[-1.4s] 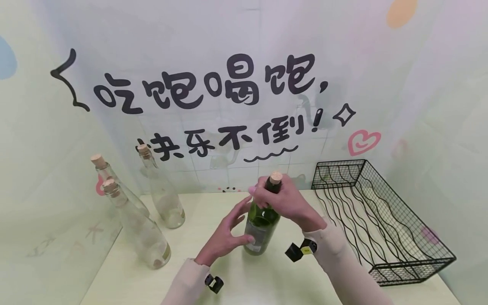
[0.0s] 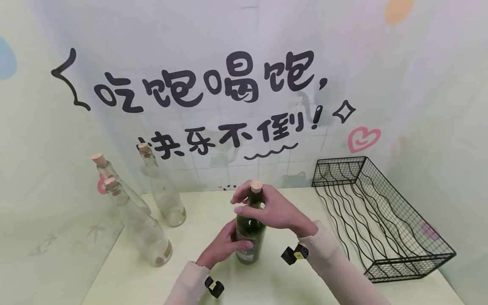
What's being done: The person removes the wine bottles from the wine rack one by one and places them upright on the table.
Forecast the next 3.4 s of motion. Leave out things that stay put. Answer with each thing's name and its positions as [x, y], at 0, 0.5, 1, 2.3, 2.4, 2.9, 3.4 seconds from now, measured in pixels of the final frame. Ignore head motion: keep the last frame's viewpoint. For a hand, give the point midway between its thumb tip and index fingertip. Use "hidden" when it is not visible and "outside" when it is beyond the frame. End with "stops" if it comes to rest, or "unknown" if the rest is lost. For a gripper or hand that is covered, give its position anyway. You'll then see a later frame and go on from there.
green wine bottle with cork: [250, 230] [232, 218] [217, 214] [191, 207] [190, 207] [185, 209] [184, 209]
left hand: [248, 227] [229, 217] [212, 212] [188, 206] [187, 206] [183, 207] [181, 206]
right hand: [228, 205] [255, 196] [294, 199] [354, 226] stops

